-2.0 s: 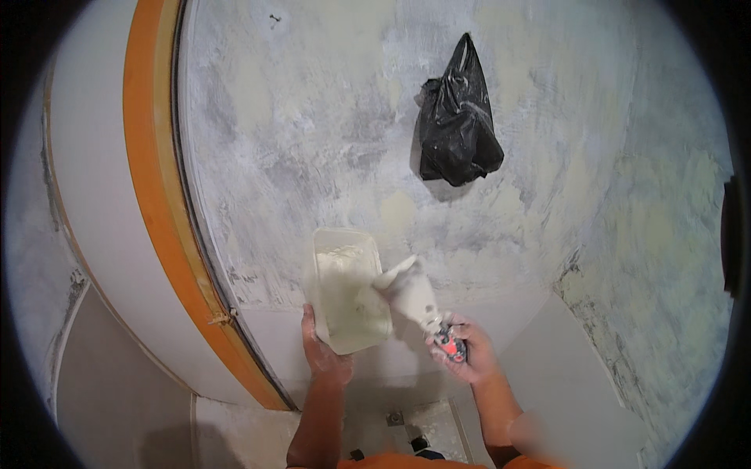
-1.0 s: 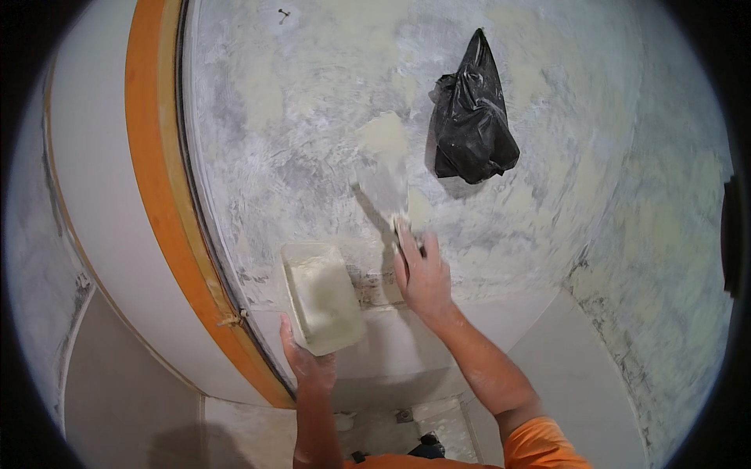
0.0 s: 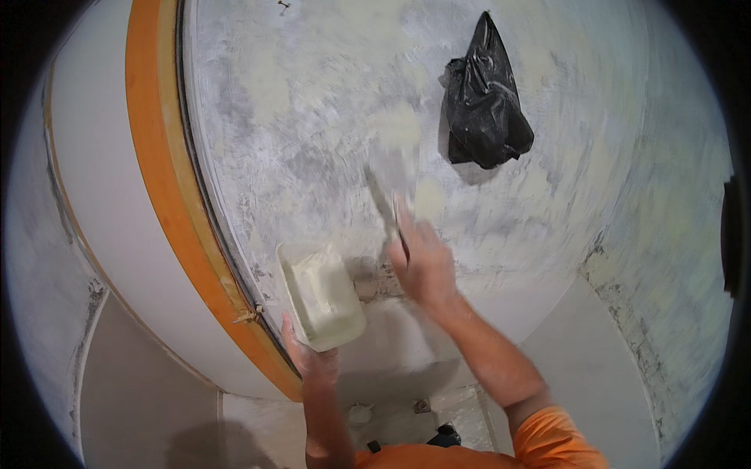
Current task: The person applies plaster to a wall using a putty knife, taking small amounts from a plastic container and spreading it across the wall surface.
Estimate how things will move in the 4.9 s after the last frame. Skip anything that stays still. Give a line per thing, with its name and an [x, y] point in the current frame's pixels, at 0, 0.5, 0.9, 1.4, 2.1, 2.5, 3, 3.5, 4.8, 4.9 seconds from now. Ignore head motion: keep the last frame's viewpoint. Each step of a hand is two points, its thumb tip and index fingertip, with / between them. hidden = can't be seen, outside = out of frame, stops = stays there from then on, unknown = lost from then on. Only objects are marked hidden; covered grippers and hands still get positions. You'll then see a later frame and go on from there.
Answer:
translucent plastic plaster container: [322, 294] [311, 305] [311, 310] [313, 314] [349, 313] [337, 314] [329, 323] [334, 325] [380, 331] [381, 332]
putty knife with black and red handle: [397, 204] [390, 256] [397, 149] [415, 268] [430, 302] [407, 296] [421, 262] [471, 258] [427, 367] [426, 369]
left hand: [281, 317]/[304, 298] [274, 328]/[293, 310] [305, 334]/[298, 308] [281, 335]/[299, 313] [316, 332]/[327, 318] [305, 333]/[318, 320] [299, 343]/[308, 328] [300, 344]/[310, 329] [348, 347]/[361, 332] [351, 348]/[362, 334]
right hand: [395, 244]/[402, 197] [379, 291]/[390, 256] [392, 197]/[400, 153] [407, 303]/[418, 263] [425, 340]/[430, 304] [401, 327]/[408, 292] [418, 291]/[427, 258] [459, 281]/[471, 252] [437, 383]/[423, 372] [435, 384]/[421, 373]

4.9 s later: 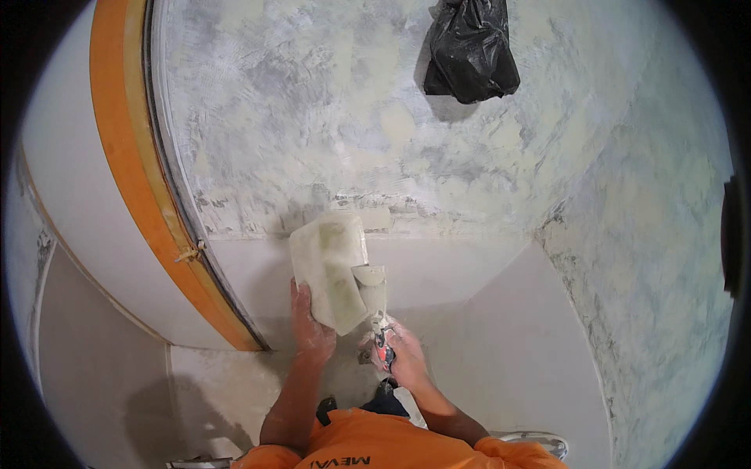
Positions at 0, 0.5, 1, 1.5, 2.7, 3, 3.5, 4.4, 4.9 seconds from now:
translucent plastic plaster container: [331, 271] [345, 280] [357, 279] [366, 290] [369, 287] [358, 281] [357, 276] [384, 273] [373, 291]
putty knife with black and red handle: [378, 314] [395, 319] [400, 318] [412, 326] [401, 298] [391, 285] [411, 299] [430, 289] [467, 299]
left hand: [299, 288]/[310, 273] [314, 295]/[322, 281] [330, 294]/[331, 278] [336, 302]/[344, 285] [347, 300]/[347, 278] [336, 293]/[338, 277] [319, 286]/[333, 273] [358, 276]/[365, 258] [335, 292]/[353, 283]
right hand: [388, 332]/[373, 319] [403, 334]/[391, 317] [405, 332]/[398, 315] [415, 341]/[412, 323] [408, 308]/[407, 296] [399, 293]/[394, 287] [414, 306]/[411, 316] [431, 308]/[430, 302] [457, 313]/[461, 309]

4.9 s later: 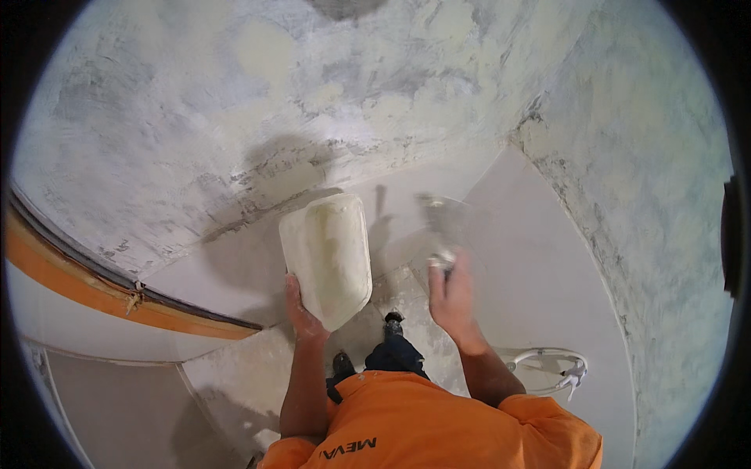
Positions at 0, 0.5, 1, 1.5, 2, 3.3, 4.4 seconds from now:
translucent plastic plaster container: [327, 259] [340, 262] [336, 265] [344, 269] [344, 271] [325, 262] [341, 258]
putty knife with black and red handle: [442, 242] [426, 280] [416, 268] [415, 275] [412, 282] [404, 275] [379, 300]
left hand: [283, 279]/[303, 257] [302, 281]/[313, 258] [302, 287]/[306, 259] [316, 291]/[312, 257] [306, 290]/[320, 266] [283, 278]/[303, 259] [301, 270]/[322, 251]
right hand: [435, 263]/[438, 255] [424, 311]/[425, 302] [427, 294]/[411, 303] [425, 298]/[410, 309] [425, 304]/[407, 313] [415, 308]/[415, 293] [403, 327]/[398, 318]

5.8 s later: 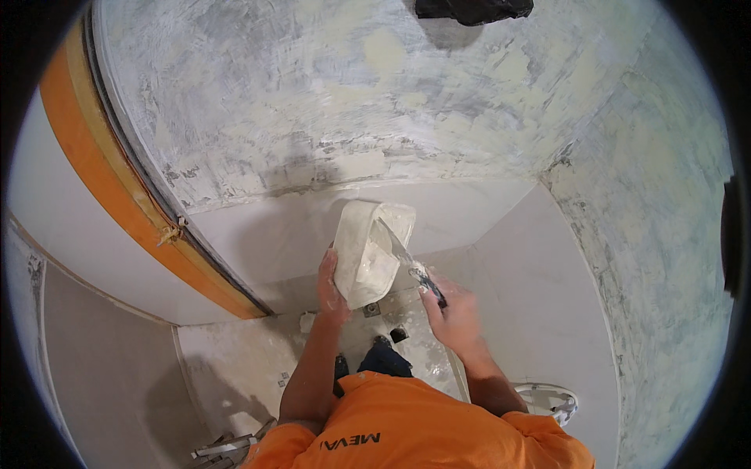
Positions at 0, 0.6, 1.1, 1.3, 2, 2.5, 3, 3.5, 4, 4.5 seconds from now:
translucent plastic plaster container: [372, 251] [382, 241] [378, 238] [375, 242] [376, 236] [484, 149] [542, 19] hidden hidden hidden
putty knife with black and red handle: [413, 265] [399, 294] [412, 268] [425, 264] [453, 243] [587, 107] hidden outside hidden [587, 45]
left hand: [330, 257]/[346, 239] [350, 241]/[362, 233] [346, 252]/[361, 240] [341, 248]/[356, 238] [334, 243]/[353, 231] [430, 149]/[446, 140] outside/[512, 18] unknown
right hand: [426, 295]/[426, 275] [414, 297]/[403, 305] [434, 290]/[435, 273] [438, 288]/[436, 284] [467, 275]/[449, 273] [600, 131]/[590, 144] unknown

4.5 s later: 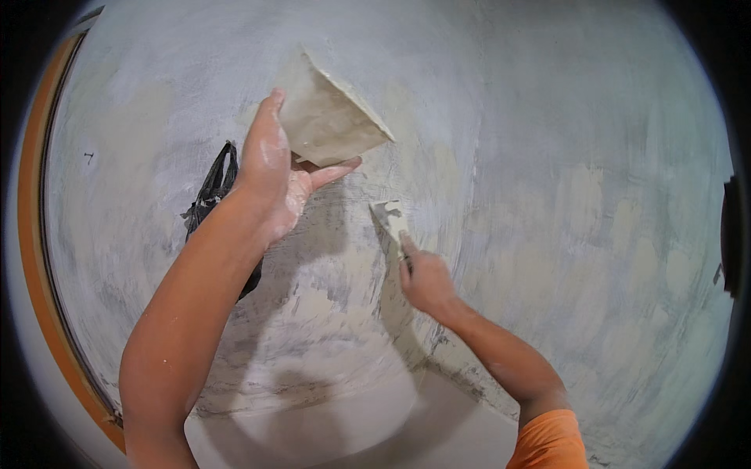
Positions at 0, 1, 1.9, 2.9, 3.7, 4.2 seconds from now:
translucent plastic plaster container: [330, 115] [352, 113] [432, 253] [413, 363] [411, 342] [411, 315]
putty knife with black and red handle: [398, 232] [434, 139] [487, 271] [474, 375] [452, 358] [457, 282]
left hand: [284, 91]/[319, 109] [311, 89]/[328, 117] [388, 266]/[407, 261] [377, 367]/[389, 354] [372, 357]/[393, 343] [377, 329]/[405, 315]
right hand: [407, 258]/[414, 229] [439, 164]/[443, 142] [502, 287]/[497, 267] [505, 387]/[492, 374] [479, 369]/[468, 351] [475, 298]/[470, 303]

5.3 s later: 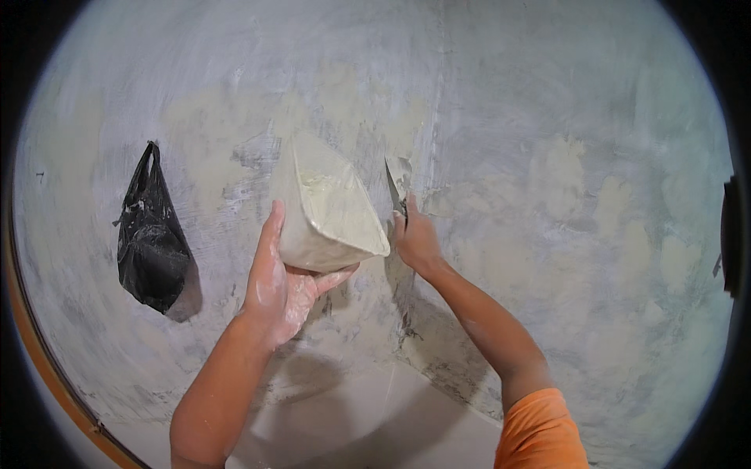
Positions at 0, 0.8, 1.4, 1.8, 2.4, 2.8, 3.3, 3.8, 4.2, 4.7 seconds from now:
translucent plastic plaster container: [329, 206] [264, 212] [254, 236] [254, 226] [221, 252] [266, 242] [242, 255] [304, 255] [275, 261] [283, 292]
putty knife with black and red handle: [402, 192] [410, 254] [388, 201] [424, 218] [365, 258] [428, 142] [392, 280] [409, 150] [394, 293] [402, 201]
left hand: [275, 199]/[318, 208] [193, 212]/[250, 209] [198, 247]/[246, 237] [193, 227]/[244, 217] [177, 260]/[214, 247] [199, 249]/[248, 242] [188, 262]/[233, 252] [247, 261]/[292, 259] [219, 272]/[265, 262] [229, 302]/[272, 291]
right hand: [399, 211]/[413, 191] [410, 271]/[422, 248] [375, 230]/[392, 211] [427, 240]/[432, 216] [365, 286]/[378, 261] [431, 163]/[437, 148] [395, 306]/[405, 283] [406, 165]/[419, 150] [398, 316]/[408, 295] [395, 218]/[410, 204]

